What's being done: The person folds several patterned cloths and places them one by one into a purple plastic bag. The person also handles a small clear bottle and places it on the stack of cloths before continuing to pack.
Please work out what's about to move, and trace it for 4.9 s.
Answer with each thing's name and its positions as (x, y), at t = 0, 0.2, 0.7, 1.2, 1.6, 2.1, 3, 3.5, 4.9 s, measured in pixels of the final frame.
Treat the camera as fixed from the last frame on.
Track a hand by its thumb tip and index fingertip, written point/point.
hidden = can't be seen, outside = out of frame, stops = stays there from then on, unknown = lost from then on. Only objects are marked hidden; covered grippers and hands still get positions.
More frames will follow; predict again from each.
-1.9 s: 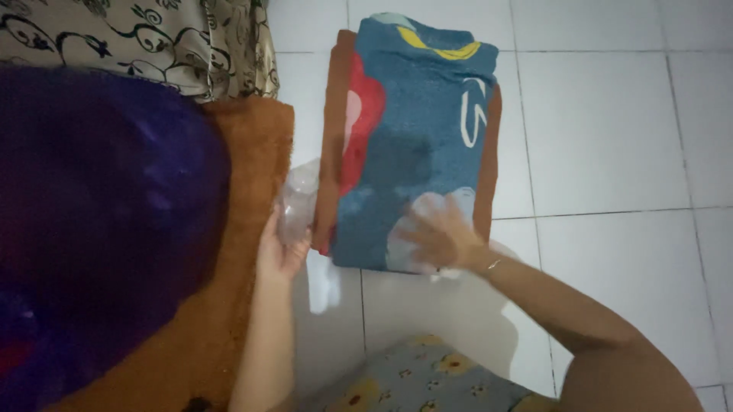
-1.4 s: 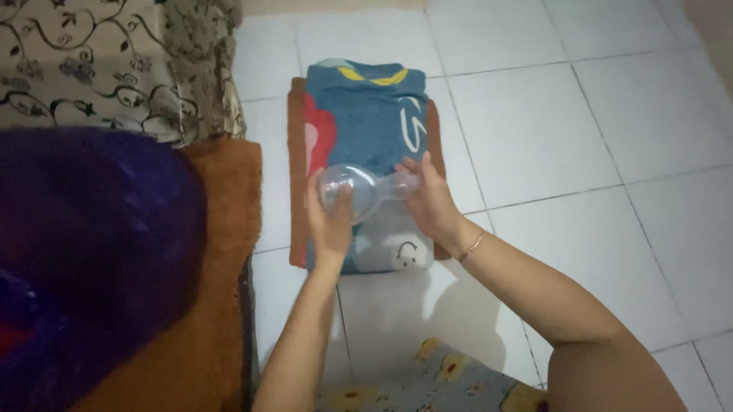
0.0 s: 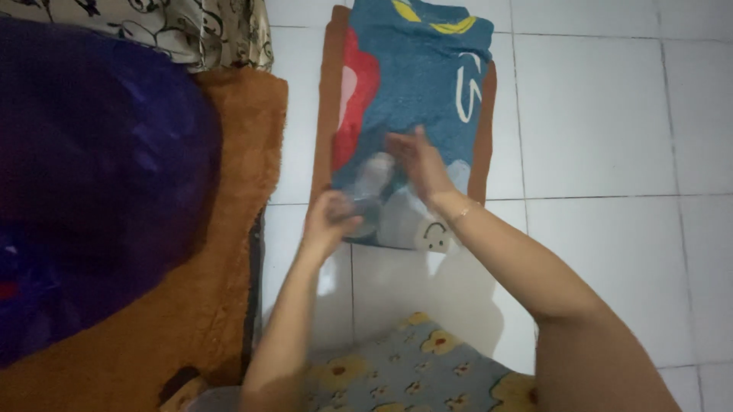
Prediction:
small clear plastic bottle: (365, 195) (302, 195) (287, 196) (280, 192) stops
blue patterned cloth: (410, 120) (410, 120) (410, 120) (422, 93) (408, 136) (404, 168) (345, 69) outside outside
left hand: (358, 221)/(344, 199) (319, 216)/(293, 198) (300, 210)/(270, 199) (313, 221)/(273, 217) (374, 220)/(336, 216) (369, 281)/(349, 274) (230, 211)/(154, 129) outside outside
right hand: (414, 138)/(393, 136) (366, 236)/(375, 187) (397, 236)/(387, 206) (469, 146)/(454, 122) (395, 236)/(390, 223) (377, 172)/(380, 133) outside outside outside

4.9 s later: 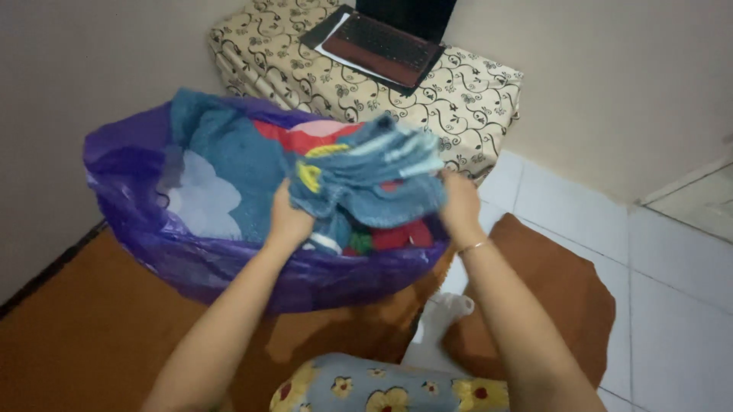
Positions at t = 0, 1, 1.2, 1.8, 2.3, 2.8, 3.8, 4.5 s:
blue patterned cloth: (286, 177) (298, 172) (303, 179) (306, 175) (299, 176) (322, 183) (333, 173) (299, 182)
purple plastic bag: (263, 217) (282, 188) (278, 189) (287, 171) (276, 181) (299, 183) (326, 162) (290, 203)
left hand: (329, 194)/(315, 171) (417, 180)/(413, 152) (421, 172)/(409, 152) (404, 223)/(413, 184) (397, 170)/(391, 159) (265, 145)/(224, 121) (133, 68)/(144, 71) (221, 150)/(201, 119)
right hand: (434, 190)/(440, 185) (436, 155)/(442, 141) (435, 163)/(438, 153) (457, 102)/(461, 89) (439, 110)/(437, 106) (442, 89)/(441, 80) (215, 163)/(209, 126) (333, 284)/(345, 239)

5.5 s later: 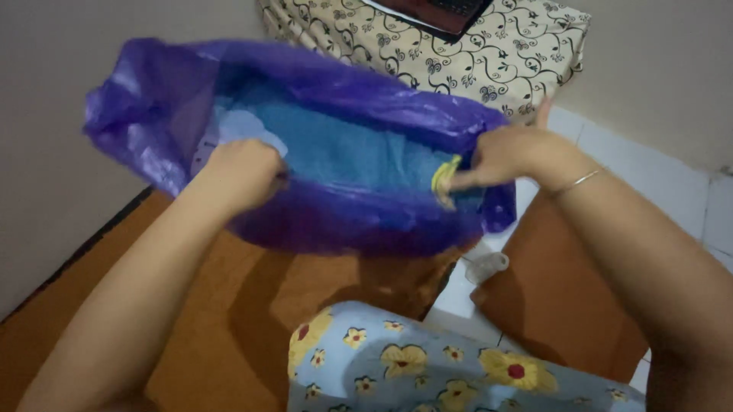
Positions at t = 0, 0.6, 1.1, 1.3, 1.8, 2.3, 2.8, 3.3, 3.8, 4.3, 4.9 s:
small clear plastic bottle: (484, 267) (484, 267) (481, 269) (472, 263) (596, 245) (629, 237) (586, 255) (507, 259) (476, 262) (505, 255) (582, 279)
folded brown cloth: (567, 280) (567, 280) (567, 280) (567, 280) (567, 280) (567, 280) (567, 280) (567, 280) (567, 280) (612, 308) (578, 317)
purple plastic bag: (309, 154) (321, 135) (412, 192) stops
left hand: (286, 184)/(282, 177) (310, 189)/(308, 185) (481, 290)/(477, 263) (484, 278)/(465, 251) (600, 250)/(615, 244) (642, 258)/(657, 244) (586, 252)/(598, 246) (520, 268)/(526, 246) (493, 269)/(491, 244) (523, 266)/(522, 242) (619, 288)/(635, 280)
right hand: (460, 182)/(483, 163) (523, 43)/(524, 34) (586, 259)/(591, 254) (601, 260)/(599, 264) (648, 252)/(610, 249) (655, 273)/(625, 256) (643, 264)/(624, 260) (540, 310)/(549, 291) (520, 351)/(522, 322) (563, 368)/(568, 357) (663, 300)/(607, 284)

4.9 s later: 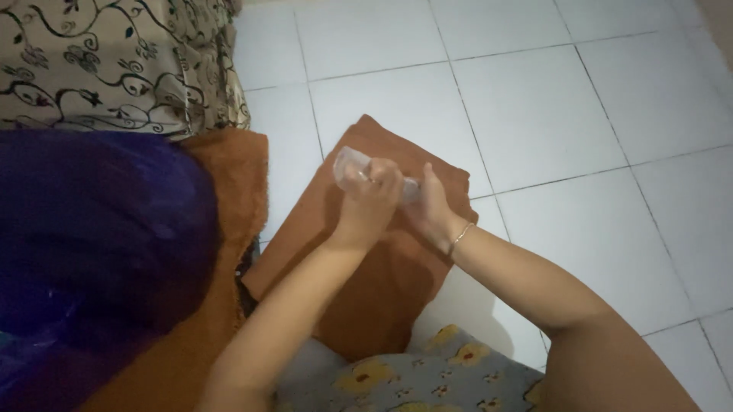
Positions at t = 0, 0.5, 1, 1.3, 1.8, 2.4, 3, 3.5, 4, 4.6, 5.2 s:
small clear plastic bottle: (371, 175) (335, 206) (330, 267) (326, 224) (305, 207) (306, 200) (306, 200) hidden hidden hidden hidden
folded brown cloth: (366, 246) (366, 246) (366, 246) (374, 244) (405, 208) (419, 185) (425, 211) hidden hidden hidden hidden
purple plastic bag: (97, 257) (97, 257) (97, 257) (97, 257) (97, 257) (97, 257) (97, 257) (97, 257) (97, 257) outside outside
left hand: (385, 185)/(389, 170) (336, 219)/(327, 197) (331, 267)/(319, 250) (324, 236)/(306, 216) (303, 220)/(282, 204) (316, 236)/(281, 234) (302, 272)/(304, 263) outside outside outside outside
right hand: (427, 162)/(384, 174) (405, 153)/(378, 163) (391, 193)/(398, 163) (395, 321)/(382, 302) (446, 219)/(479, 210) (475, 169)/(476, 150) (496, 202)/(508, 104) unknown

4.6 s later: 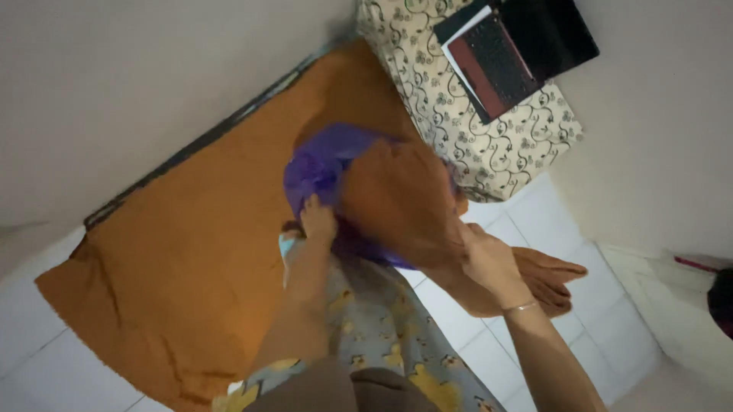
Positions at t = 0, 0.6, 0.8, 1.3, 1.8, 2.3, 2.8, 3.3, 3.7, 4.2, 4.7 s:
folded brown cloth: (441, 229) (445, 231) (458, 232) (442, 231) (456, 228) (469, 228) (472, 240) (461, 232) (423, 219) (435, 195) (444, 197)
purple plastic bag: (349, 189) (398, 183) (397, 184) (405, 191) (395, 180) (396, 176) (404, 191) (429, 188) (414, 174) (411, 143) (417, 135)
left hand: (331, 216)/(329, 214) (348, 163)/(338, 172) (360, 173)/(317, 181) (347, 158)/(347, 160) (368, 170)/(341, 169) (370, 159)/(335, 165) (381, 157)/(333, 153) (355, 156)/(353, 145) (344, 157)/(354, 159) (346, 148)/(360, 144) (347, 152)/(358, 148)
right hand: (467, 258)/(453, 218) (454, 252)/(450, 218) (469, 256)/(464, 225) (438, 252)/(441, 220) (473, 244)/(466, 214) (489, 250)/(481, 219) (488, 257)/(484, 224) (461, 254)/(457, 235) (448, 208)/(434, 186) (350, 179)/(391, 162) (378, 180)/(395, 159)

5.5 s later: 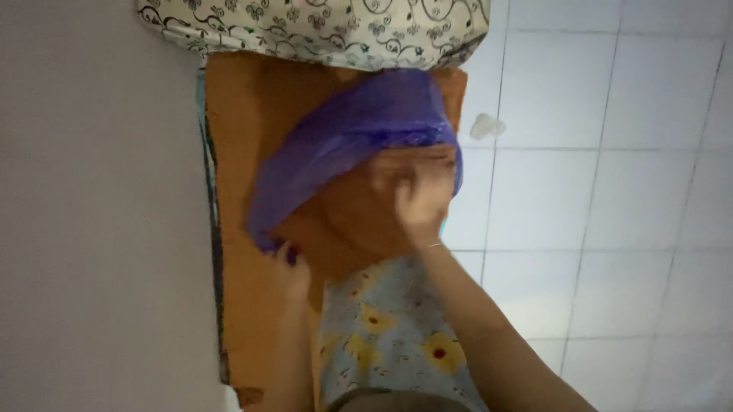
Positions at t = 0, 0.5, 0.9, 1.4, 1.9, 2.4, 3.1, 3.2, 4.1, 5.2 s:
folded brown cloth: (361, 212) (367, 211) (350, 215) (344, 219) (349, 212) (352, 213) (339, 206) (343, 217) (350, 183) (368, 146)
purple plastic bag: (349, 154) (371, 146) (376, 149) (367, 146) (364, 151) (357, 164) (341, 172) (340, 186) (356, 180) (317, 124)
left hand: (303, 251)/(284, 236) (420, 193)/(400, 187) (404, 197)/(391, 195) (409, 199)/(382, 193) (380, 173)/(356, 164) (422, 177)/(397, 158) (424, 197)/(409, 184) (435, 215)/(425, 199) (254, 255)/(265, 257) (252, 208)/(243, 198)
right hand: (390, 190)/(410, 173) (428, 192)/(427, 176) (418, 187)/(413, 179) (462, 141)/(471, 109) (439, 184)/(443, 167) (456, 176)/(455, 161) (451, 185)/(450, 172) (458, 182)/(458, 173) (491, 154)/(491, 154) (284, 163)/(281, 152)

